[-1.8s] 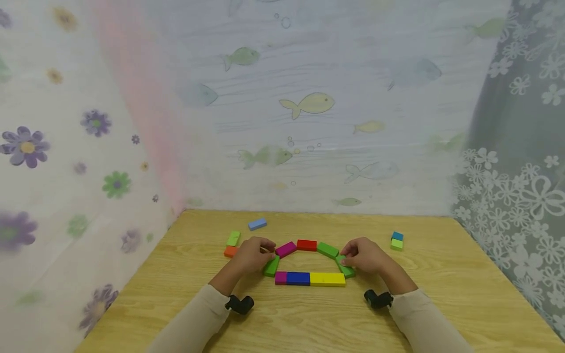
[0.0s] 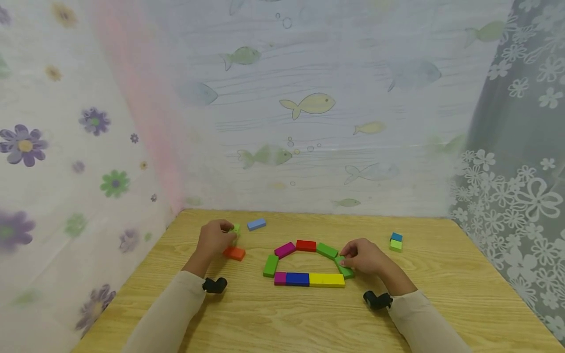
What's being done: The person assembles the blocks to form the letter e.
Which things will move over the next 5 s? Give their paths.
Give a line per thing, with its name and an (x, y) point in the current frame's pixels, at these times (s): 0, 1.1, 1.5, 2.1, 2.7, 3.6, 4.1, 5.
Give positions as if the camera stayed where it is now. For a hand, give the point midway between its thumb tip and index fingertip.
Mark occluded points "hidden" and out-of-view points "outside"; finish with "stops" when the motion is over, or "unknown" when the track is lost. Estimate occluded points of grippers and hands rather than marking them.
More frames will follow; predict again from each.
long lime green block: (235, 231) (250, 255) (252, 263) (253, 280) (256, 289) (266, 288) stops
left hand: (233, 232) (250, 253) (255, 262) (255, 276) (256, 284) (262, 281) stops

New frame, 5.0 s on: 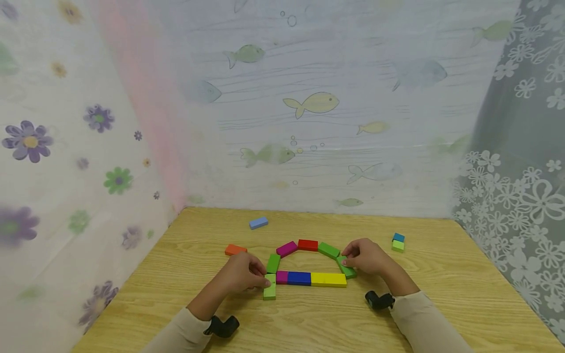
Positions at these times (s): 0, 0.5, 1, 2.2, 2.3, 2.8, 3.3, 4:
left hand: (266, 280) (266, 280) (266, 280) (265, 273) (265, 269) (261, 252) (258, 231) (252, 227)

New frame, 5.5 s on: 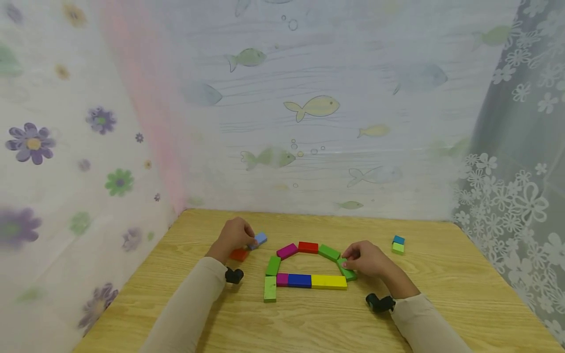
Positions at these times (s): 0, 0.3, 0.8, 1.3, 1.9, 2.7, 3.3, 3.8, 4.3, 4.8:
light blue block: (258, 241) (259, 243) (258, 246) (254, 252) (253, 274) (267, 310) (277, 317) (281, 315) stops
left hand: (254, 241) (257, 240) (260, 242) (254, 246) (249, 268) (257, 301) (263, 310) (268, 309) stops

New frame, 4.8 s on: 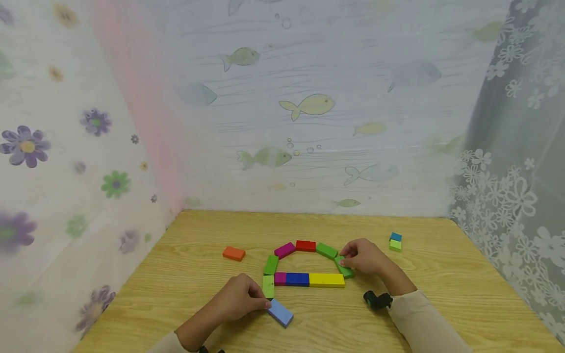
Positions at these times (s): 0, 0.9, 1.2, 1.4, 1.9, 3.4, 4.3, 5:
orange block: (234, 253) (234, 253) (234, 253) (234, 253) (234, 253) (236, 253) (257, 250) (280, 265)
left hand: (266, 307) (265, 307) (265, 307) (263, 302) (248, 270) (235, 252) (256, 250) (278, 264)

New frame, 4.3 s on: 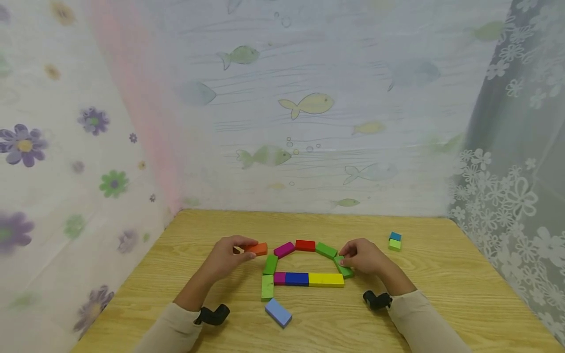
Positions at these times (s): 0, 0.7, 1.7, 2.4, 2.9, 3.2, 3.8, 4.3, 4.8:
orange block: (256, 250) (279, 265) (302, 297) (309, 325) (307, 326) (307, 326) (296, 310) stops
left hand: (255, 249) (278, 264) (298, 297) (305, 326) (305, 329) (303, 329) (295, 314) stops
right hand: (337, 260) (337, 260) (337, 260) (338, 261) (337, 260) (337, 260) (333, 253) (333, 252) (345, 241)

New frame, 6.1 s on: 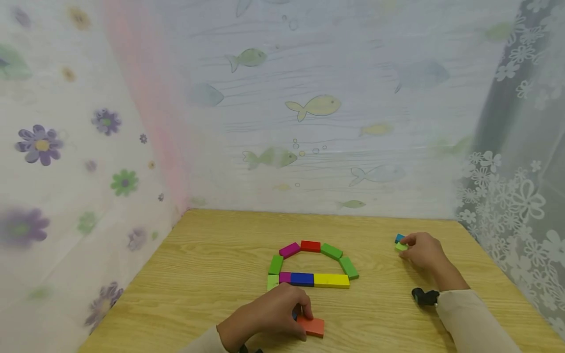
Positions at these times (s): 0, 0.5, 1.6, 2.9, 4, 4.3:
small lime green square block: (401, 247) (400, 249) (380, 277) (343, 317) (333, 327) (333, 327)
right hand: (398, 248) (398, 248) (378, 277) (340, 316) (330, 327) (330, 328)

